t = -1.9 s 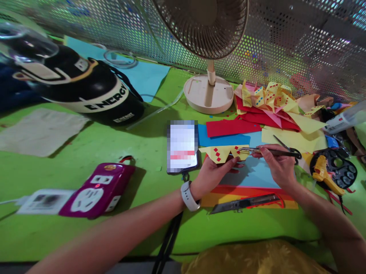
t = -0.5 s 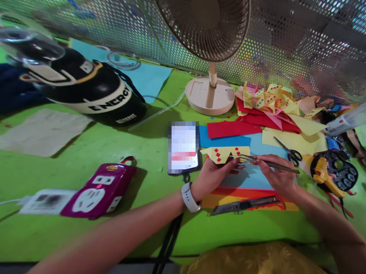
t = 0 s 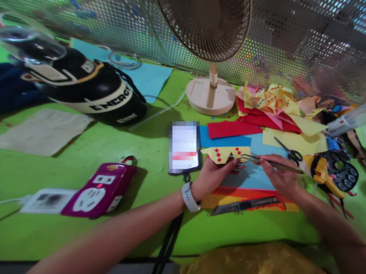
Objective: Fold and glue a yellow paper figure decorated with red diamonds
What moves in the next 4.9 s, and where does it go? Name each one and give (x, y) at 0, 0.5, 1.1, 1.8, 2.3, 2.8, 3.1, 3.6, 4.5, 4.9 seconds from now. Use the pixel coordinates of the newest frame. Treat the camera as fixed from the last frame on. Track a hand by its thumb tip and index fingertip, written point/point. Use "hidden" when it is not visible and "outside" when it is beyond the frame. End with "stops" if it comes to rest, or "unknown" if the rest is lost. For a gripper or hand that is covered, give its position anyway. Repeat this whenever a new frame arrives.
yellow paper figure with red diamonds: (227, 153) (227, 153) (227, 153) (228, 154) (228, 154) (229, 154) (231, 157) (228, 161) (235, 156) (233, 154)
metal tweezers: (273, 163) (272, 161) (273, 161) (272, 161) (271, 160) (287, 159) (267, 151) (262, 157) (270, 152) (303, 137)
left hand: (240, 160)/(240, 159) (241, 161)/(240, 159) (241, 161)/(240, 160) (241, 162)/(239, 159) (241, 162)/(240, 160) (241, 163)/(240, 160) (243, 168)/(242, 161) stops
right hand: (262, 162)/(257, 160) (261, 160)/(257, 158) (262, 161)/(258, 157) (262, 161)/(257, 158) (262, 160)/(257, 157) (269, 156)/(266, 147) (253, 159)/(252, 149) (249, 166)/(246, 158) (258, 156)/(255, 146) (311, 135)/(287, 126)

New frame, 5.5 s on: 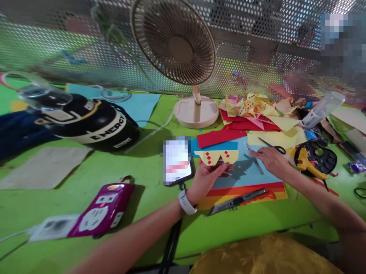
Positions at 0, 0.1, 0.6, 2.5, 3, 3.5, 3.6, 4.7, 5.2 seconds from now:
yellow hot glue gun: (306, 163) (306, 163) (306, 161) hidden (253, 165) (252, 165) (252, 165) (251, 165) (254, 166)
right hand: (264, 157)/(250, 152) (281, 157)/(268, 147) (310, 171)/(309, 164) unknown

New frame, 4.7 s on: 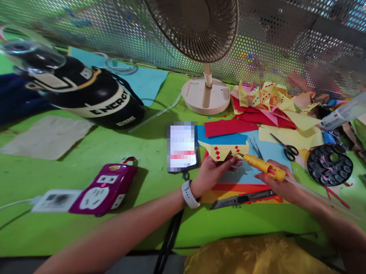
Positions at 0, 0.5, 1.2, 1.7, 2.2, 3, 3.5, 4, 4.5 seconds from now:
metal tweezers: (256, 150) (256, 150) (256, 150) (263, 154) (272, 136) (242, 110) (243, 106) stops
yellow hot glue gun: (264, 166) (273, 172) (325, 172) (314, 165) stops
right hand: (256, 175)/(267, 178) (274, 172)/(269, 170) (317, 172)/(317, 167) (267, 157)/(258, 154) (264, 136)/(264, 138) (232, 111)/(233, 113) (233, 106)/(234, 110) stops

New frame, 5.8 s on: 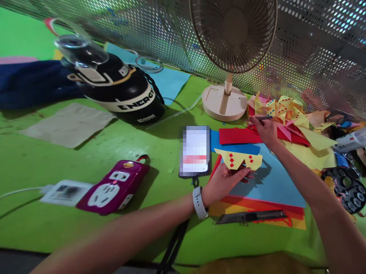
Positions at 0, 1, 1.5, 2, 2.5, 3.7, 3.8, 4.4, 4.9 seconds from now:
yellow paper figure with red diamonds: (240, 159) (238, 160) (237, 160) (238, 160) (239, 161) (239, 162) (240, 163) (241, 172) (240, 174)
metal tweezers: (260, 119) (285, 191) (286, 192) (285, 192) (285, 192) (295, 196) (294, 175) (272, 170) (269, 172)
left hand: (251, 169)/(252, 168) (250, 171)/(250, 170) (250, 172)/(249, 171) (250, 172)/(249, 172) (250, 173)/(249, 172) (250, 174)/(249, 173) (250, 175)/(249, 174) (256, 182)/(251, 181) (253, 179)/(249, 178)
right hand: (251, 116)/(249, 120) (272, 184)/(270, 180) (272, 185)/(270, 180) (271, 186)/(270, 181) (270, 185)/(269, 183) (278, 190)/(283, 181) (282, 183)/(283, 172) (262, 179)/(259, 173) (260, 182)/(256, 174)

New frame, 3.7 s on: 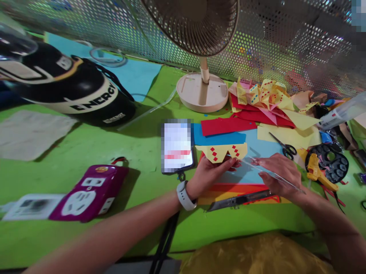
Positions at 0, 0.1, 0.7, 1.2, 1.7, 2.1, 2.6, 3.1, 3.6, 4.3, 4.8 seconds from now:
yellow paper figure with red diamonds: (223, 151) (225, 152) (225, 160) (224, 162) (227, 158) (224, 156) (224, 156) (228, 158) (229, 163) stops
metal tweezers: (273, 174) (273, 155) (255, 154) (253, 157) (257, 156) (280, 148) (256, 156) (257, 158) (259, 153) (265, 155) (271, 159)
left hand: (235, 161)/(235, 160) (235, 162)/(235, 161) (241, 168)/(237, 168) (238, 165)/(235, 166) (237, 165)/(236, 161) (239, 165)/(235, 166) (234, 158)/(238, 170) (237, 164)/(238, 166) (241, 168)/(241, 168) (241, 168)/(241, 169) (241, 168)/(241, 166)
right hand: (260, 171)/(259, 161) (263, 164)/(260, 153) (247, 164)/(243, 159) (245, 167)/(241, 160) (247, 164)/(242, 157) (266, 148)/(260, 142) (246, 161)/(244, 162) (243, 163)/(243, 164) (249, 157)/(247, 161) (256, 153)/(254, 157) (256, 164)/(253, 155)

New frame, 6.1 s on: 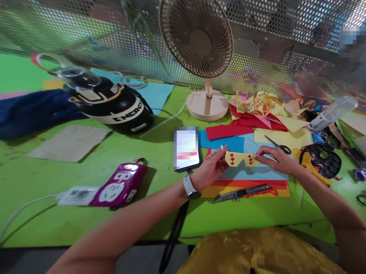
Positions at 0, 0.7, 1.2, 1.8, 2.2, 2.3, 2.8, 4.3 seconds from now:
yellow paper figure with red diamonds: (241, 158) (241, 154) (284, 96) hidden hidden hidden hidden hidden
metal tweezers: (267, 156) (271, 154) (272, 148) (272, 141) (263, 175) (261, 178) (253, 180) (265, 163)
left hand: (228, 147)/(226, 151) (224, 145)/(224, 150) (226, 148)/(225, 153) (231, 152)/(230, 162) (233, 153)/(242, 161) (238, 161)/(245, 164) (245, 184)/(248, 180) (238, 167)/(236, 171)
right hand: (256, 158)/(257, 161) (258, 157)/(258, 159) (291, 99)/(292, 104) (288, 132)/(267, 135) (265, 177)/(255, 180) (264, 186)/(253, 188) (259, 193)/(247, 191) (279, 175)/(267, 177)

